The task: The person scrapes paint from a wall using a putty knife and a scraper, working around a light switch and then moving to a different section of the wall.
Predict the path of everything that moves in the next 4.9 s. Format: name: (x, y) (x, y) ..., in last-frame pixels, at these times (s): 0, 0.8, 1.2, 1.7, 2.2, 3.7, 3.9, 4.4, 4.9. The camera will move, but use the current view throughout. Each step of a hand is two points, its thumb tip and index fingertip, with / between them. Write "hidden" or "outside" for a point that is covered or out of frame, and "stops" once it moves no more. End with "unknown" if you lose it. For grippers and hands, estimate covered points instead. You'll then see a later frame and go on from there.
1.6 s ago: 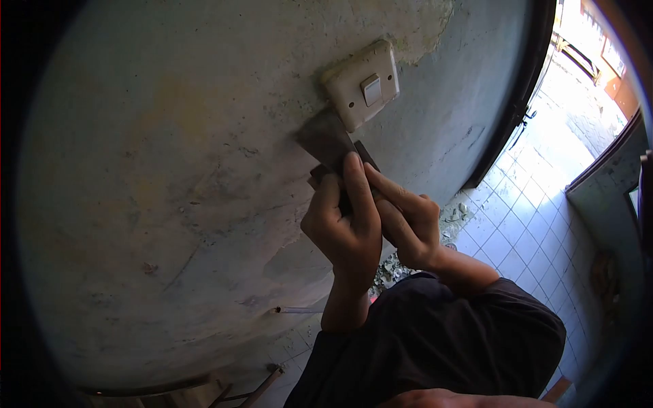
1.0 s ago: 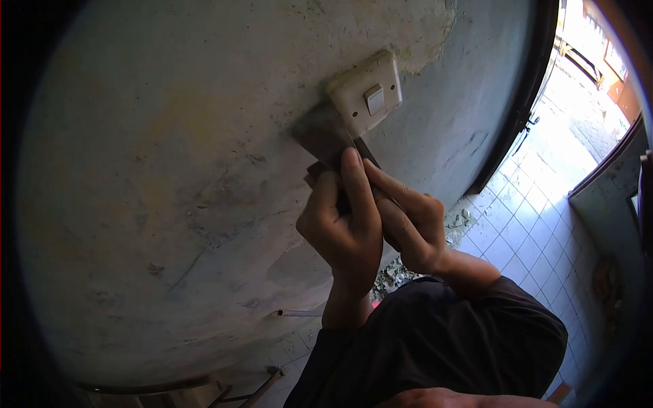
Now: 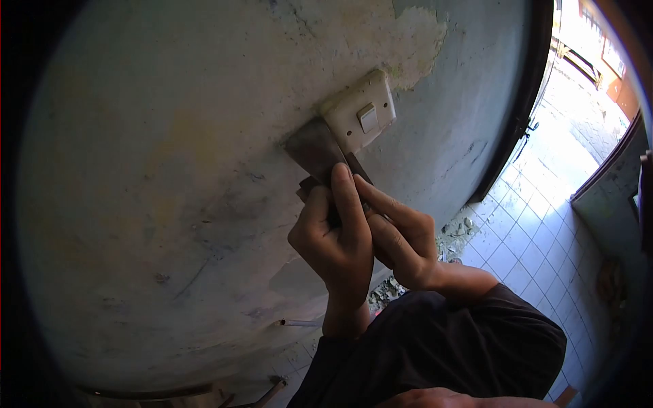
metal putty knife with handle: (323, 158) (317, 151) (402, 130) (396, 58) (375, 68) (361, 83) (370, 78) (365, 81) (363, 92)
wide dark rectangular scraper: (308, 189) (301, 183) (418, 187) (469, 110) (458, 109) (449, 119) (451, 117) (445, 117) (414, 81)
left hand: (340, 167)/(350, 197) (330, 167)/(346, 187) (396, 159)/(412, 174) (425, 62)/(455, 74) (413, 71)/(439, 75) (396, 90)/(436, 100) (401, 84)/(441, 102) (405, 89)/(439, 104) (404, 108)/(419, 100)
right hand: (373, 218)/(356, 175) (369, 219)/(355, 174) (467, 164)/(452, 145) (465, 65)/(451, 43) (445, 68)/(434, 52) (439, 88)/(425, 64) (444, 90)/(432, 65) (444, 96)/(436, 70) (439, 99)/(433, 80)

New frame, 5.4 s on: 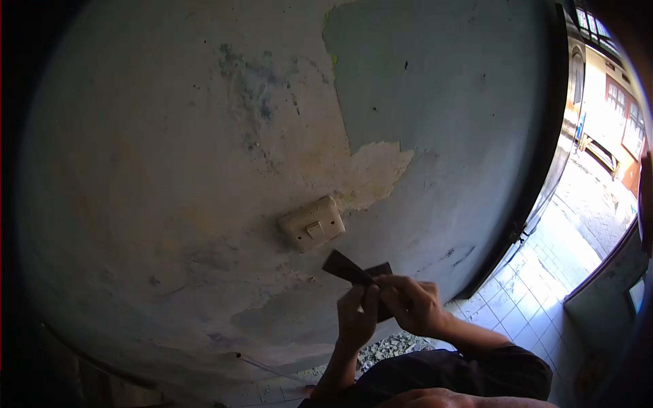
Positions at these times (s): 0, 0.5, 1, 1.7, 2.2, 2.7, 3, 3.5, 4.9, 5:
metal putty knife with handle: (354, 272) (418, 288) (429, 289) (325, 316) (312, 294) (317, 291) (316, 291) (321, 285) (334, 269) (335, 270)
wide dark rectangular scraper: (381, 289) (410, 299) (417, 312) (336, 350) (316, 341) (295, 331) (288, 328) (293, 320) (303, 310) (307, 312)
left hand: (373, 286)/(375, 284) (427, 307)/(426, 305) (439, 323)/(434, 325) (356, 348)/(346, 336) (341, 322)/(318, 311) (309, 339)/(311, 330) (303, 337)/(301, 338) (308, 331)/(307, 327) (319, 319)/(320, 313) (323, 321)/(324, 314)
right hand: (387, 294)/(385, 280) (421, 294)/(420, 287) (431, 289)/(428, 297) (326, 318)/(324, 328) (316, 295)/(315, 305) (316, 293)/(310, 301) (319, 291)/(310, 299) (323, 286)/(313, 295) (334, 272)/(324, 284) (338, 272)/(327, 284)

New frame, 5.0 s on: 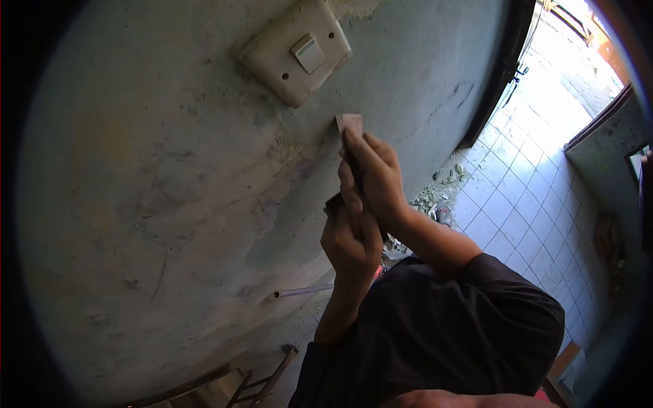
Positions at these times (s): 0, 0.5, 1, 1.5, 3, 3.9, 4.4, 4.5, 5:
metal putty knife with handle: (349, 130) (338, 168) (342, 154) (341, 158) (342, 133) (338, 155) (332, 138) (333, 143) (335, 143)
wide dark rectangular scraper: (335, 205) (321, 238) (323, 226) (327, 227) (334, 210) (336, 223) (331, 212) stops
left hand: (361, 207)/(356, 197) (348, 240)/(344, 245) (354, 228)/(348, 233) (354, 226)/(349, 217) (362, 213)/(357, 197) (361, 221)/(355, 203) (358, 214)/(351, 195) (362, 216)/(354, 197) (360, 213)/(357, 198)
right hand: (356, 127)/(348, 152) (341, 165)/(331, 186) (347, 154)/(337, 174) (345, 154)/(338, 170) (345, 133)/(338, 156) (339, 152)/(337, 173) (334, 142)/(330, 165) (336, 144)/(332, 166) (338, 138)/(335, 162)

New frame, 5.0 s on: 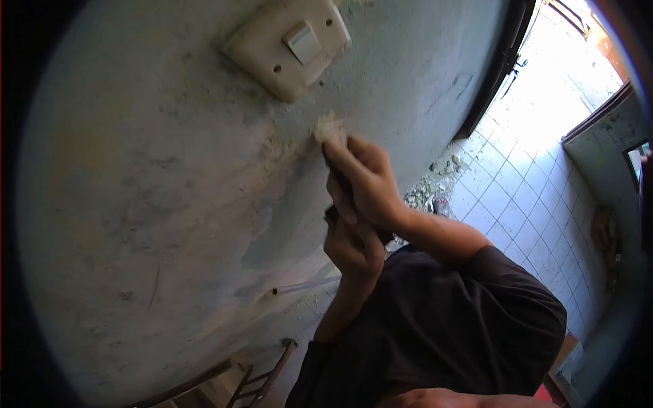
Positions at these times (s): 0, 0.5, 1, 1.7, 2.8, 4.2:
metal putty knife with handle: (332, 140) (331, 139) (329, 120) (326, 131) (298, 142) (307, 154)
wide dark rectangular scraper: (332, 214) (333, 214) (326, 203) (326, 213) (305, 227) (322, 226)
left hand: (359, 212)/(354, 196) (365, 215)/(359, 197) (359, 212)/(351, 191) (357, 212)/(353, 194) (337, 228)/(330, 205) (351, 223)/(344, 203)
right hand: (334, 135)/(332, 160) (333, 137)/(331, 163) (330, 133)/(330, 162) (325, 134)/(326, 163) (293, 147)/(299, 180) (301, 157)/(307, 182)

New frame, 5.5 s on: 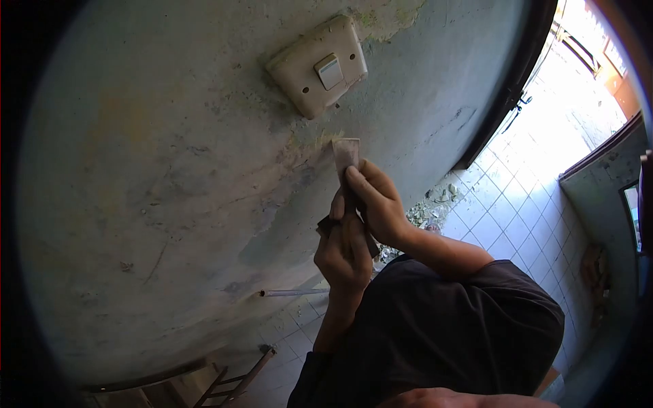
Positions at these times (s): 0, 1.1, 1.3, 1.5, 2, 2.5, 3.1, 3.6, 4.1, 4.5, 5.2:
metal putty knife with handle: (347, 163) (353, 147) (364, 103) (358, 147) (354, 153) (354, 150) (353, 148) (356, 140) (356, 129) (347, 146) (348, 143)
wide dark rectangular scraper: (328, 224) (339, 209) (335, 179) (341, 213) (339, 221) (336, 218) (342, 216) (340, 211) (339, 204) (336, 217) (339, 215)
left hand: (359, 223)/(351, 214) (366, 211)/(358, 193) (368, 187)/(363, 175) (369, 216)/(363, 199) (364, 217)/(357, 197) (362, 220)/(360, 206) (372, 213)/(364, 193) (372, 212)/(367, 197) (370, 213)/(354, 182) (365, 220)/(363, 205) (365, 215)/(361, 199)
right hand: (356, 163)/(344, 175) (358, 144)/(352, 165) (367, 116)/(358, 138) (363, 149)/(357, 169) (361, 150)/(355, 173) (363, 151)/(353, 172) (356, 147)/(352, 169) (362, 145)/(352, 166) (359, 137)/(351, 157) (352, 155)/(345, 175) (350, 151)/(346, 170)

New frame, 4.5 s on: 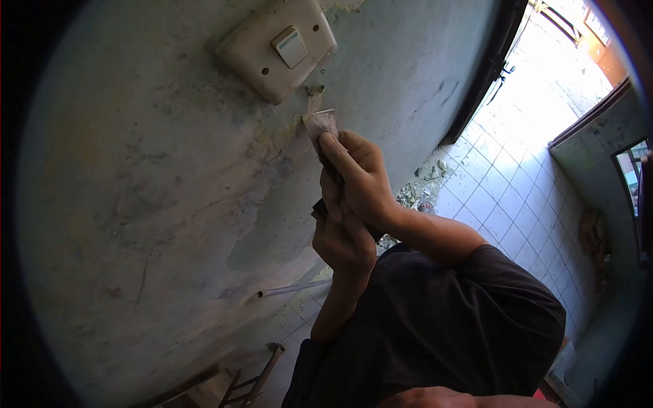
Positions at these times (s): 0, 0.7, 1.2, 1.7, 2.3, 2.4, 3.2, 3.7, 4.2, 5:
metal putty knife with handle: (323, 131) (323, 127) (327, 136) (328, 112) (323, 127) (321, 119) (321, 133) (316, 127) (310, 119) (279, 125)
wide dark rectangular scraper: (320, 209) (323, 207) (332, 210) (328, 197) (330, 204) (327, 199) (328, 209) (325, 205) (319, 202) (298, 212)
left hand: (352, 209)/(348, 193) (351, 204)/(346, 186) (361, 206)/(340, 175) (362, 197)/(344, 172) (358, 193)/(347, 174) (356, 195)/(349, 177) (357, 204)/(340, 177) (356, 203)/(339, 178) (352, 201)/(325, 170) (328, 210)/(297, 177)
right hand: (329, 140)/(325, 163) (326, 136)/(325, 157) (329, 139)/(326, 164) (335, 116)/(326, 143) (327, 123)/(322, 150) (324, 128)/(322, 153) (322, 135)/(322, 160) (317, 136)/(319, 160) (311, 130)/(313, 156) (285, 144)/(292, 168)

